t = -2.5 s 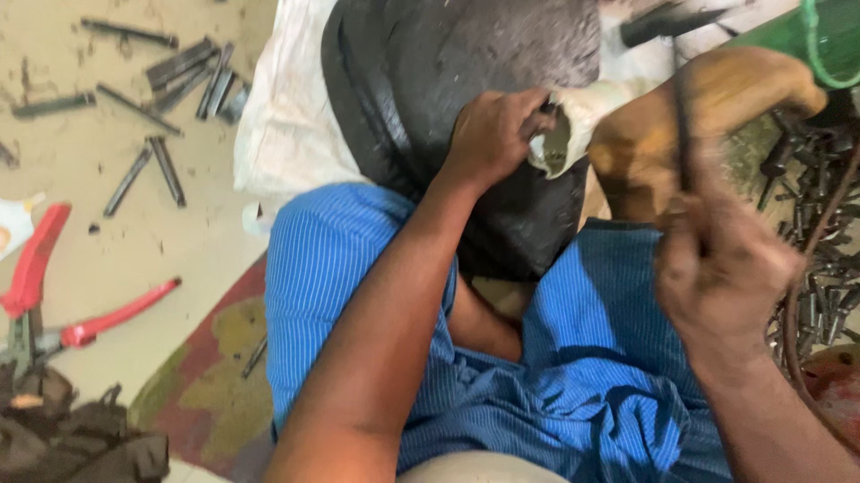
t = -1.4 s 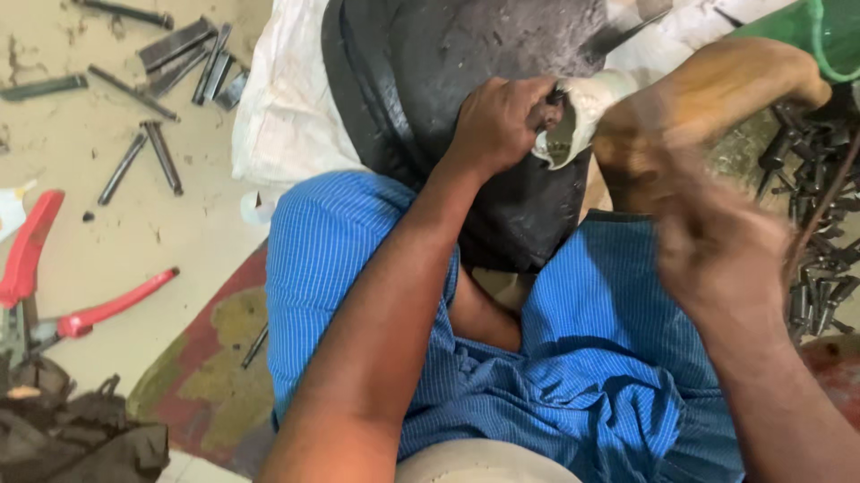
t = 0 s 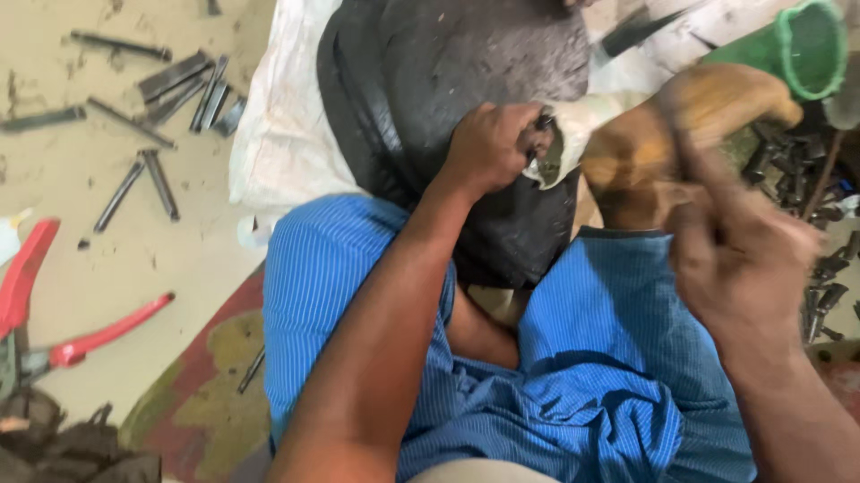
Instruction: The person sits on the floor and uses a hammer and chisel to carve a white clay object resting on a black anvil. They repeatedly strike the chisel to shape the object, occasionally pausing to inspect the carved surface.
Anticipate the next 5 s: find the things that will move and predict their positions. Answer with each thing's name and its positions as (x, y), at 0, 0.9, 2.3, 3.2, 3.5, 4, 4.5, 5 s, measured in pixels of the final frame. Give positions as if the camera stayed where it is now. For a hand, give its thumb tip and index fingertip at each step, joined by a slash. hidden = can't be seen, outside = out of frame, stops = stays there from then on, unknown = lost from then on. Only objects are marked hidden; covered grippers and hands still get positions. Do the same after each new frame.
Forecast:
black-handled hammer: (683, 141) (731, 98) (637, 141) (729, 134) (659, 156) (764, 176) (746, 152) (650, 158)
small steel chisel: (544, 122) (549, 123) (567, 119) (600, 116) (603, 118) (584, 107) (599, 119) (586, 127)
left hand: (547, 128)/(540, 120) (557, 127)/(545, 131) (558, 122)/(558, 106) (591, 132)/(573, 131) (593, 123)/(579, 127) (564, 103)/(587, 97) (580, 122)/(586, 108) (583, 124)/(574, 113)
right hand: (691, 179)/(698, 115) (738, 184)/(763, 123) (671, 223)/(674, 171) (727, 233)/(765, 174) (677, 259)/(684, 191) (740, 253)/(803, 205) (718, 252)/(760, 198) (676, 257)/(680, 197)

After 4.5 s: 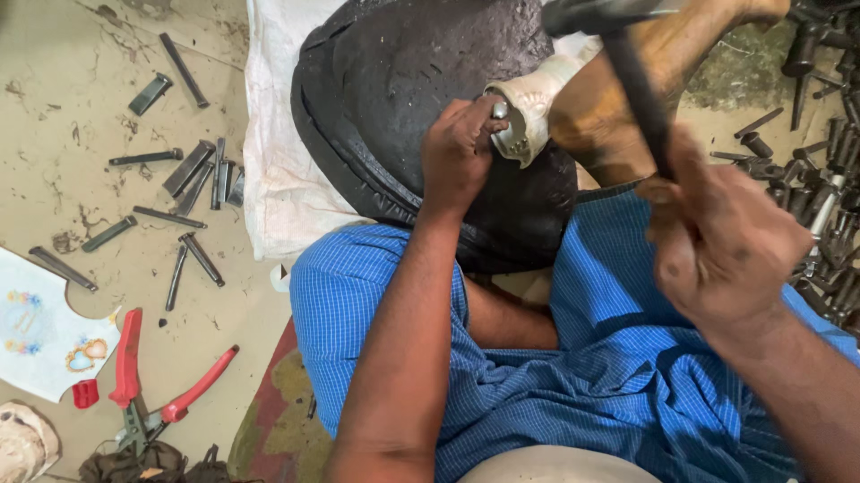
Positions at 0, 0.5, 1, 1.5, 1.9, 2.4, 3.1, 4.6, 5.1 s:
black-handled hammer: (637, 91) (549, 132) (549, 122) (561, 115) (625, 238) (560, 385) (546, 392) hidden hidden
white carved hollow object: (531, 110) (531, 110) (531, 110) (531, 110) (531, 110) (531, 110) (546, 97) (638, 371) (631, 365)
small steel chisel: (499, 114) (494, 124) (489, 124) (490, 128) (319, 107) (321, 132) (323, 162) stops
left hand: (498, 119)/(499, 104) (502, 119)/(497, 111) (501, 119)/(503, 120) (507, 136)/(497, 115) (346, 115)/(331, 132) (405, 157)/(376, 126) (584, 163)/(598, 91) outside/(666, 375) outside/(670, 372)
right hand: (659, 195)/(668, 129) (619, 213)/(590, 157) (621, 199)/(597, 143) (624, 190)/(597, 128) (680, 308)/(662, 269) (635, 457)/(609, 407) (610, 441)/(588, 404) outside/(855, 420) outside/(858, 411)

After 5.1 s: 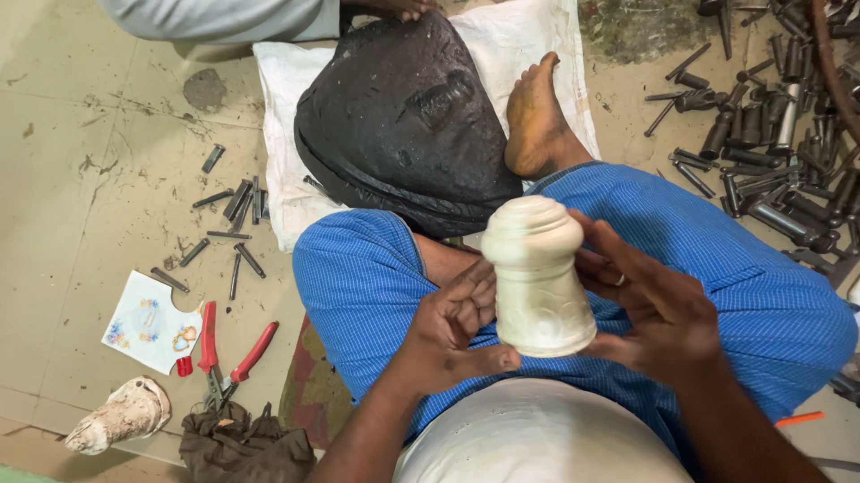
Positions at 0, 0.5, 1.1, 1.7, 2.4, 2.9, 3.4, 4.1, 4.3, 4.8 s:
white carved hollow object: (539, 278) (518, 278) (532, 294) (531, 302) (513, 271) (435, 173) (412, 104) (398, 105) stops
left hand: (516, 364)/(505, 250) (492, 352)/(517, 268) (546, 408)/(518, 262) (565, 408)/(511, 270) (501, 309)/(488, 255) (398, 160)/(427, 201) (366, 126)/(336, 93) (392, 145)/(346, 86) (395, 151)/(341, 82) (407, 143)/(357, 87)
right hand: (573, 348)/(601, 222) (528, 372)/(581, 245) (559, 362)/(587, 271) (568, 372)/(578, 294) (540, 354)/(545, 272) (427, 202)/(406, 124) (422, 112)/(377, 81) (426, 116)/(375, 82) (425, 112)/(374, 79) (416, 121)/(361, 58)

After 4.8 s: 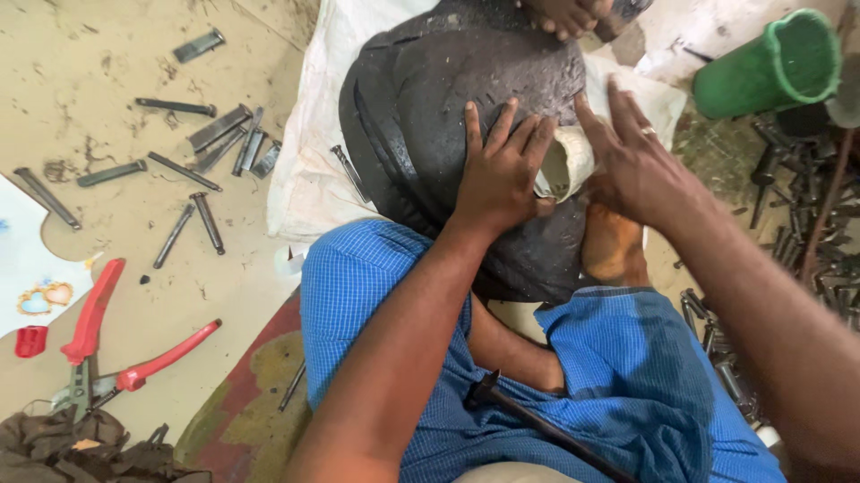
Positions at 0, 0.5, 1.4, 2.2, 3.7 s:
black-handled hammer: (540, 425) (540, 425) (540, 425) (540, 425) (570, 370)
white carved hollow object: (564, 162) (585, 170) (576, 162) stops
thin steel chisel: (292, 385) (292, 385) (292, 385) (292, 385) (259, 308)
left hand: (552, 202)/(551, 116) (555, 219)/(557, 132) (534, 227)/(554, 121) (176, 234)/(172, 222) (267, 301)/(267, 294)
right hand: (586, 194)/(585, 94) (613, 428)/(640, 371) (571, 389)/(568, 353) (561, 389)/(553, 372) (584, 391)/(578, 361)

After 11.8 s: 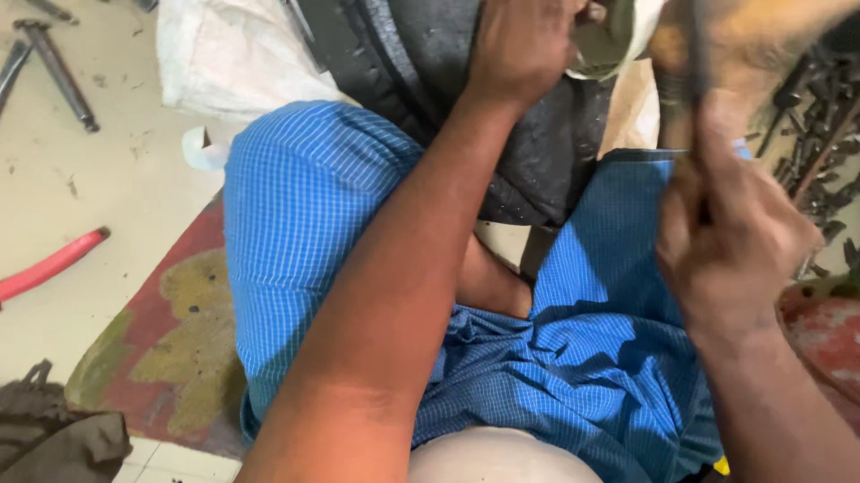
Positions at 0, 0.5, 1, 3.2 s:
black-handled hammer: (699, 74) (685, 74) (695, 78) (826, 120)
thin steel chisel: (591, 13) (588, 14) hidden (609, 0)
right hand: (688, 166)/(709, 102) (690, 163)/(708, 90) (703, 170)/(740, 109) (729, 198)/(801, 133)

